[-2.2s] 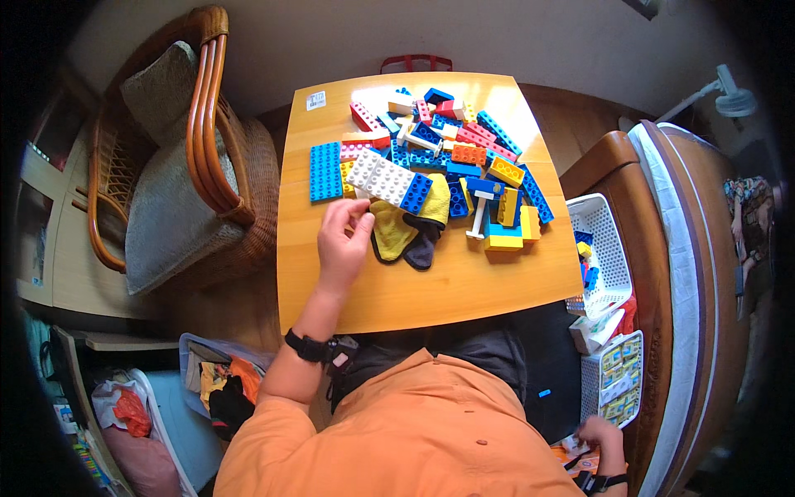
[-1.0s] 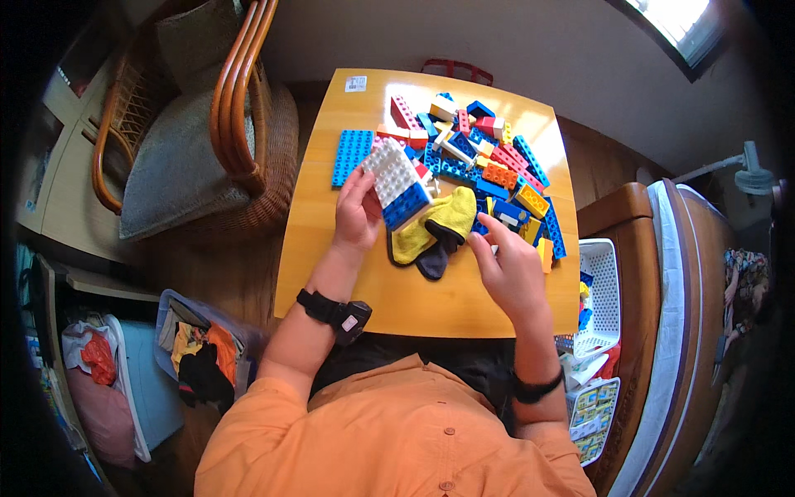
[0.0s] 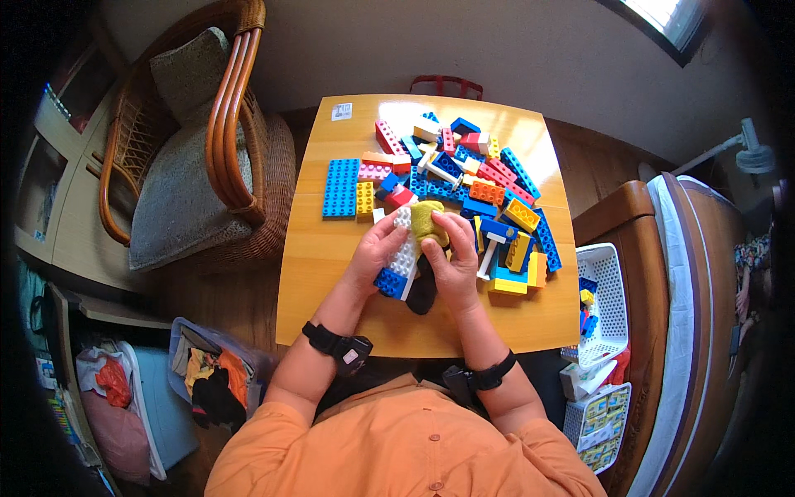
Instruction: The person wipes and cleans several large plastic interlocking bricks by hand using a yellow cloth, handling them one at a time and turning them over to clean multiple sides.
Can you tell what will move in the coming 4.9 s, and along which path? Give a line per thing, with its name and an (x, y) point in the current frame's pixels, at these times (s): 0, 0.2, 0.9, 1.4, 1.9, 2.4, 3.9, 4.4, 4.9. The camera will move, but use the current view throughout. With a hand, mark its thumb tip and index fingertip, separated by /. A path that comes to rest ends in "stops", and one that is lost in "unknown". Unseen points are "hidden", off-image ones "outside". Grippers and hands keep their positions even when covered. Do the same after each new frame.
white studded plate with blue brick attached: (400, 243) (403, 249) (374, 221) (385, 220) (413, 244) (427, 270) (402, 240) (401, 238) (393, 234)
yellow and dark gray cloth: (426, 250) (428, 250) (407, 274) (421, 267) (435, 272) (453, 246) (421, 278) (417, 280) (415, 282)
right hand: (429, 238)/(439, 217) (430, 235)/(438, 214) (412, 257)/(425, 234) (434, 239)/(447, 222) (465, 226)/(471, 217) (450, 231)/(460, 220) (428, 247)/(430, 231) (421, 254)/(420, 237) (420, 254)/(422, 237)

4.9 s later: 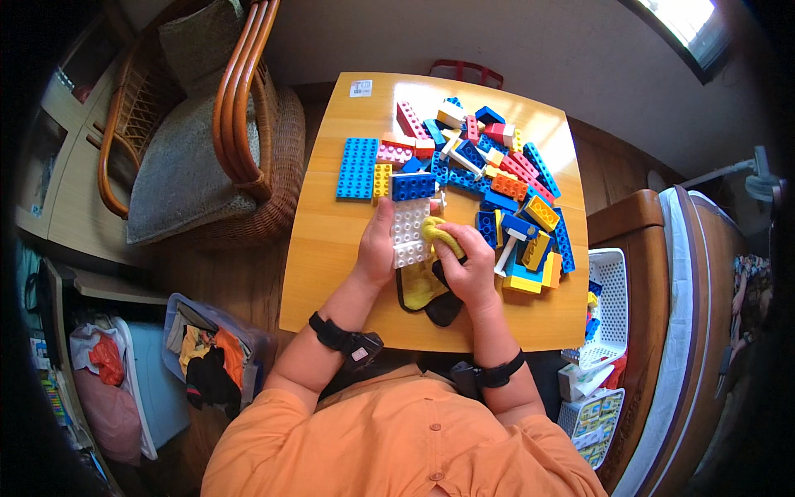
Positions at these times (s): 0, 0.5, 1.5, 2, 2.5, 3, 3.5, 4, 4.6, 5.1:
white studded plate with blue brick attached: (411, 221) (395, 210) (395, 209) (413, 222) (412, 220) (413, 207) (437, 221) (397, 216) (394, 201) (400, 202)
yellow and dark gray cloth: (430, 273) (422, 275) (412, 280) (425, 278) (430, 276) (433, 269) (448, 267) (425, 273) (424, 271) (415, 280)
left hand: (378, 196)/(425, 196) (356, 194)/(406, 186) (355, 193)/(407, 185) (385, 194)/(420, 194) (390, 197)/(413, 198) (394, 208)/(402, 190) (377, 197)/(432, 198) (386, 196)/(390, 184) (378, 200)/(414, 191) (368, 197)/(416, 197)
right hand: (437, 244)/(440, 227) (425, 255)/(427, 237) (412, 267)/(409, 253) (433, 249)/(441, 231) (441, 245)/(446, 230) (454, 235)/(465, 223) (485, 223)/(489, 215) (427, 253)/(434, 237) (432, 243)/(442, 223) (410, 265)/(410, 245)

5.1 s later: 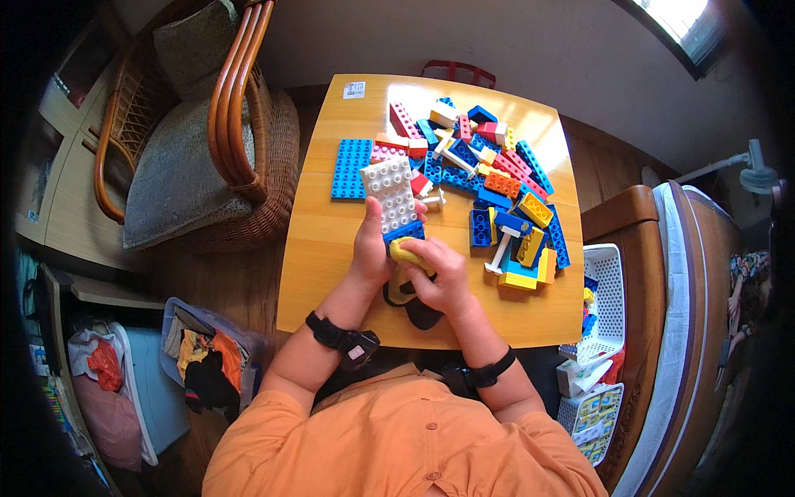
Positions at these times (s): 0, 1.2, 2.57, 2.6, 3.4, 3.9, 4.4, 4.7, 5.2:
white studded plate with blue brick attached: (394, 201) (408, 209) (390, 205) (389, 205) (416, 210) (436, 201) (437, 194) (439, 195) (420, 233)
yellow and dark gray cloth: (410, 278) (426, 273) (420, 270) (420, 270) (435, 263) (439, 268) (429, 264) (429, 268) (438, 269)
left hand: (362, 197)/(409, 197) (386, 198)/(421, 190) (383, 202)/(389, 184) (381, 200)/(385, 183) (359, 212)/(415, 185) (378, 196)/(441, 230) (408, 210)/(416, 213) (417, 216)/(422, 209) (414, 218)/(421, 196)
right hand: (405, 263)/(405, 244) (438, 241)/(448, 225) (439, 236)/(449, 224) (436, 237)/(446, 225) (463, 226)/(474, 219) (458, 224)/(470, 216) (448, 223)/(470, 202) (442, 227)/(455, 207) (465, 231)/(471, 211)

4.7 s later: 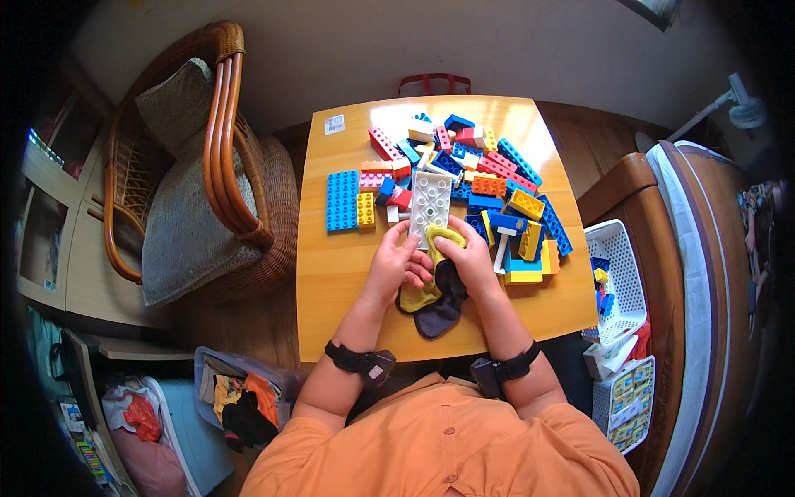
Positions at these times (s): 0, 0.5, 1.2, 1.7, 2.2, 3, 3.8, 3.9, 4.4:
white studded plate with blue brick attached: (430, 209) (418, 249) (383, 229) (395, 239) (417, 246) (423, 248) (421, 245) stops
left hand: (412, 234)/(417, 226) (408, 236)/(412, 214) (365, 223)/(357, 205) (365, 227)/(374, 210) (363, 223)/(415, 218) (408, 244)/(427, 216) (410, 242)/(421, 215) (405, 240)/(418, 215) (406, 239)/(414, 211)
right hand: (438, 239)/(448, 217) (459, 239)/(461, 218) (420, 276)/(418, 256) (441, 243)/(448, 230) (465, 232)/(472, 223) (453, 242)/(460, 224) (430, 257)/(431, 239) stops

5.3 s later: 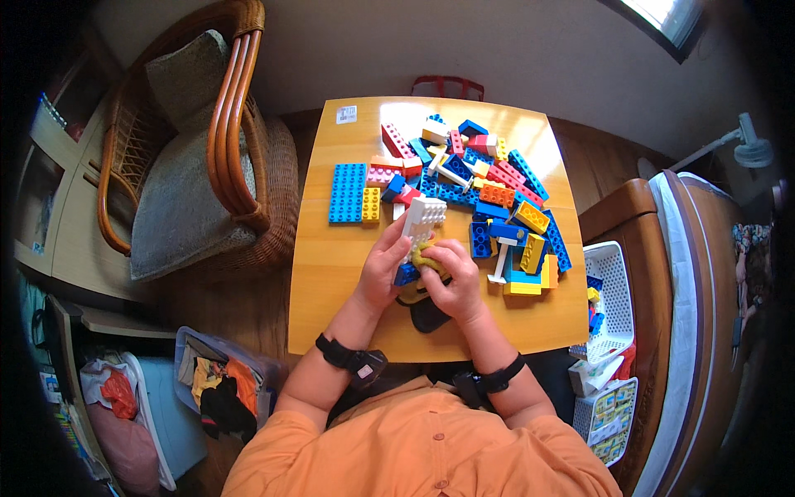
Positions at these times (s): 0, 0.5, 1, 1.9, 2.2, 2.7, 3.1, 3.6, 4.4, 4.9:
white studded plate with blue brick attached: (416, 237) (416, 237) (412, 235) (401, 231) (392, 224) (402, 231) (418, 258) (435, 262) (425, 268) (390, 233)
yellow and dark gray cloth: (424, 287) (420, 288) (423, 288) (412, 283) (421, 285) (415, 284) (437, 290) (451, 280) (449, 283) (420, 284)
left hand: (404, 237)/(414, 210) (405, 240)/(412, 211) (396, 233)/(407, 208) (380, 224)/(394, 202) (363, 218)/(393, 202) (394, 229)/(405, 209) (414, 250)/(429, 228) (433, 254)/(435, 225) (422, 258)/(437, 254) (371, 221)/(388, 212)
right hand: (424, 268)/(426, 253) (423, 275)/(423, 260) (426, 269)/(427, 256) (412, 283)/(410, 269) (435, 268)/(435, 256) (414, 287)/(411, 280) (440, 261)/(448, 249) (471, 239)/(470, 227) (467, 239)/(464, 234) (423, 272)/(425, 260)

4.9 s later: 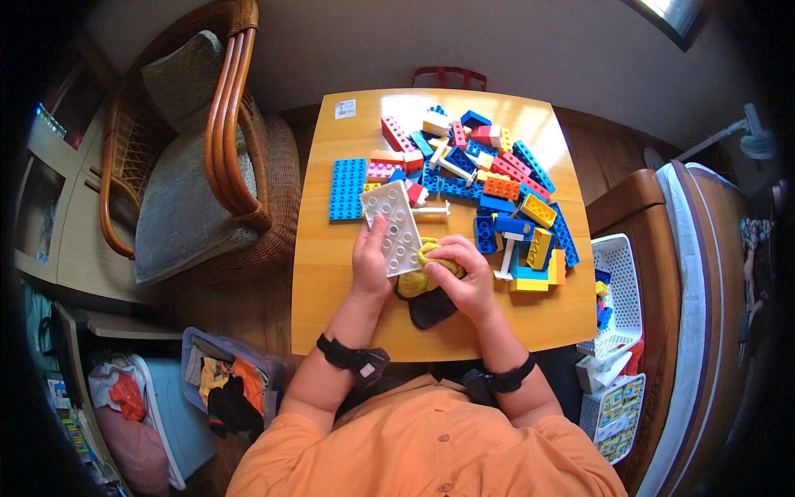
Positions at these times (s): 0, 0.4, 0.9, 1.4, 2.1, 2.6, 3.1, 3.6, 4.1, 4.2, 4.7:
white studded plate with blue brick attached: (394, 229) (399, 222) (400, 226) (439, 247) (421, 231) (432, 247) (436, 247) (435, 248) (432, 244) (432, 244) (429, 236)
yellow and dark gray cloth: (425, 282) (431, 280) (427, 276) (453, 279) (432, 279) (441, 273) (442, 278) (441, 281) (439, 283) (433, 282) (425, 285)
left hand: (373, 217)/(391, 207) (377, 218)/(402, 197) (345, 217)/(370, 192) (401, 233)/(429, 222) (402, 224)/(426, 214) (428, 242)/(443, 230) (428, 245)/(445, 247) (425, 244)/(444, 245) (414, 235)/(436, 239) (415, 234)/(438, 240) (403, 226)/(433, 229)
right hand: (428, 269)/(430, 257) (434, 251)/(447, 238) (435, 248)/(448, 233) (481, 229)/(490, 224) (434, 254)/(441, 243) (440, 248)/(450, 233) (452, 240)/(457, 225) (448, 247)/(451, 234) (446, 250)/(449, 237) (432, 260)/(434, 247) (425, 269)/(423, 258)

